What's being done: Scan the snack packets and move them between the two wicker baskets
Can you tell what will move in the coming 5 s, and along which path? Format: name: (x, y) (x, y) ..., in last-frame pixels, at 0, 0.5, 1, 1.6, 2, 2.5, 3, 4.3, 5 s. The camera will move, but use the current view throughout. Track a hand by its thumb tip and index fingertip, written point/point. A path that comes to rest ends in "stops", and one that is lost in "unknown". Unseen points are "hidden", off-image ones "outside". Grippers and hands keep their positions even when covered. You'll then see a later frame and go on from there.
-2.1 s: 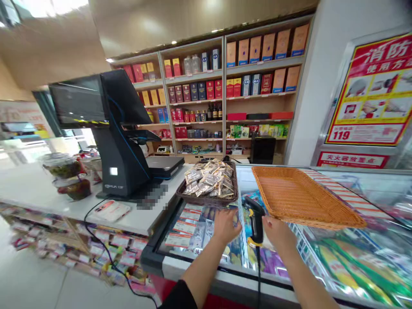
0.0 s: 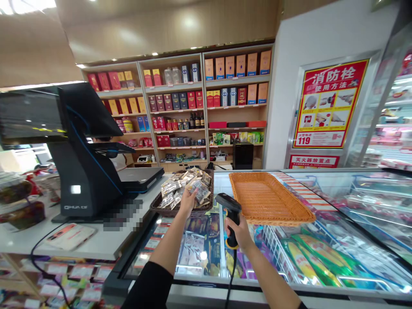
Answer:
black and yellow barcode scanner: (232, 217) (225, 213) (224, 213) (286, 215) (275, 211) (232, 217) (232, 220) (234, 212) (285, 219)
clear snack packet: (192, 190) (203, 193) (202, 193) (256, 194) (257, 202) stops
clear snack packet: hidden hidden hidden hidden hidden hidden (186, 194) (214, 190) (255, 194)
right hand: (226, 217)/(225, 214) (222, 221)/(223, 220) (221, 221)/(222, 221) (285, 208)/(281, 212) (275, 206)/(271, 206) (230, 212)/(228, 212) (228, 217)/(226, 215) (232, 221)/(232, 219) (283, 215)/(281, 217)

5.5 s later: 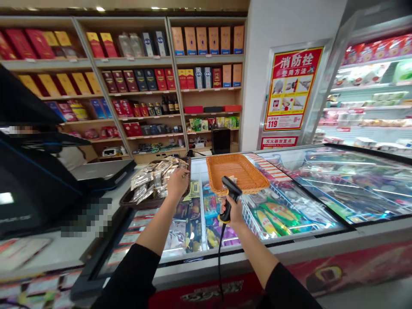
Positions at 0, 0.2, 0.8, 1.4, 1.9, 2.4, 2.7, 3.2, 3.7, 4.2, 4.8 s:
black and yellow barcode scanner: (230, 196) (209, 202) (214, 203) (207, 201) (243, 196) (246, 197) (228, 200) (214, 204) (214, 204) (210, 202) (210, 201)
clear snack packet: hidden (158, 183) (178, 176) (184, 181) (199, 175) (229, 180) (223, 183) stops
left hand: (187, 176)/(190, 173) (164, 192)/(168, 184) (184, 173)/(183, 180) (189, 179)/(189, 181) (201, 175)/(202, 170) (224, 182)/(225, 181) (183, 179)/(184, 175) (177, 178)/(175, 181) (181, 181)/(175, 175) (174, 178)/(176, 181) (172, 179)/(174, 176)
right hand: (226, 195)/(229, 198) (206, 200)/(208, 202) (208, 205)/(211, 206) (204, 210)/(205, 204) (240, 194)/(240, 198) (243, 195)/(244, 199) (225, 198)/(227, 200) (210, 202)/(211, 203) (210, 202)/(211, 204) (206, 208)/(208, 209) (207, 207)/(209, 208)

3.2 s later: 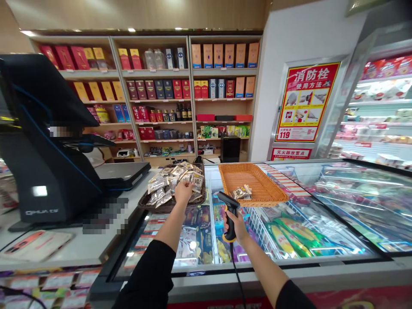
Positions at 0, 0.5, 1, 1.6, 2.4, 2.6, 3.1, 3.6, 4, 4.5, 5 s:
black and yellow barcode scanner: (230, 214) (231, 214) (227, 211) (227, 210) (253, 208) (240, 210) (227, 214) (227, 215) (227, 214) (229, 209) (224, 207)
clear snack packet: (189, 181) (189, 182) (192, 183) (192, 182) (236, 192) stops
clear snack packet: hidden hidden hidden hidden hidden hidden hidden (186, 179) (187, 180) (202, 182) (204, 184)
left hand: (193, 183)/(190, 186) (197, 187)/(192, 180) (190, 183)/(192, 186) (189, 184)/(190, 181) (234, 192)/(232, 185) (203, 187)/(202, 186) (195, 194)/(190, 183) (189, 188)/(187, 184) (191, 190)/(187, 187) (203, 182)/(201, 180) (203, 184)/(202, 181)
right hand: (227, 211)/(228, 212) (228, 211)/(228, 213) (223, 216)/(225, 218) (225, 216)/(226, 217) (251, 207)/(249, 212) (238, 209)/(237, 211) (224, 212)/(225, 212) (224, 212)/(224, 212) (223, 212)/(224, 212) (224, 215)/(225, 216) (222, 216)/(221, 211)

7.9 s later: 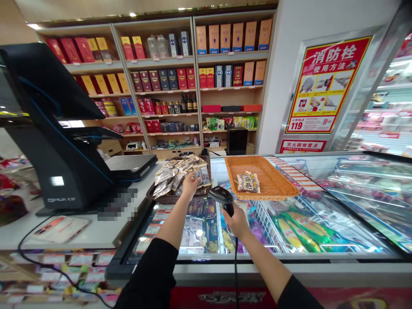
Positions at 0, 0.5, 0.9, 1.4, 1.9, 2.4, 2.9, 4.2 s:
black and yellow barcode scanner: (225, 200) (245, 201) (262, 201) (231, 197) (227, 199) (217, 200) (258, 196) (233, 201)
clear snack packet: (202, 176) (202, 173) (244, 182) (245, 184) (245, 184) (245, 184) hidden hidden
clear snack packet: hidden hidden hidden (197, 176) (189, 175) (193, 176) (240, 174) (245, 180)
left hand: (201, 177)/(198, 173) (204, 175)/(203, 170) (250, 188)/(249, 190) (196, 185)/(197, 175) (188, 176)/(189, 176) (191, 177)/(191, 175) (229, 182)/(237, 177) (200, 185)/(197, 180)
right hand: (222, 211)/(224, 208) (241, 202)/(242, 204) (261, 199)/(260, 203) (228, 197)/(229, 199) (222, 206)/(224, 207) (215, 209)/(217, 209) (254, 195)/(254, 199) (228, 201)/(230, 202)

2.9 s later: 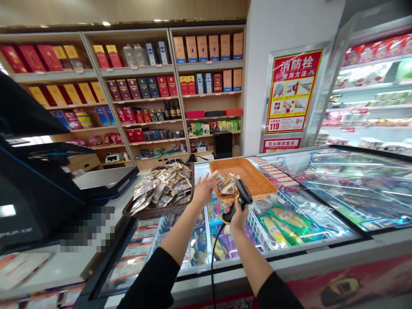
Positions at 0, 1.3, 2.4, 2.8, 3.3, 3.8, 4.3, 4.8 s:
black and yellow barcode scanner: (239, 199) (216, 208) (203, 209) (206, 208) (243, 201) (216, 204) (213, 206) (212, 207)
clear snack packet: hidden (181, 193) (176, 186) (177, 185) (229, 184) (230, 184) hidden hidden
left hand: (211, 188)/(219, 183) (184, 195)/(181, 190) (180, 188)/(178, 185) (178, 188)/(177, 185) (218, 193)/(230, 187) (183, 193)/(185, 188) (187, 194)/(180, 199) (187, 198)/(183, 192)
right hand: (235, 199)/(236, 203) (211, 208)/(214, 209) (202, 219)/(202, 214) (204, 216)/(206, 215) (241, 198)/(242, 203) (212, 205)/(213, 207) (209, 207)/(212, 207) (209, 207)/(212, 209)

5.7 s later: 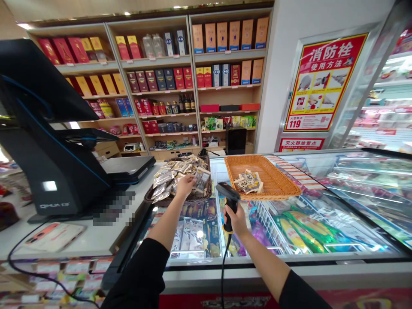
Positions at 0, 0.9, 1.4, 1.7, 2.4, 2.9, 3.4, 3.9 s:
black and yellow barcode scanner: (230, 203) (234, 202) (271, 198) (270, 197) (234, 202) (234, 204) (230, 202) (219, 201)
clear snack packet: (202, 179) (196, 175) (252, 180) (254, 176) (252, 182) hidden hidden hidden
clear snack packet: hidden hidden hidden hidden hidden (201, 189) (194, 182) (196, 184)
left hand: (197, 181)/(195, 180) (193, 177)/(190, 177) (247, 189)/(249, 189) (248, 186)/(246, 180) (196, 192)/(196, 189) (204, 189)/(201, 184) (195, 178)/(191, 175) (198, 181)/(194, 176)
right hand: (225, 206)/(227, 205) (230, 204)/(232, 206) (270, 196)/(268, 201) (267, 195)/(267, 200) (230, 201)/(231, 202) (231, 203)/(232, 204) (226, 208)/(229, 208) (219, 211)/(219, 211)

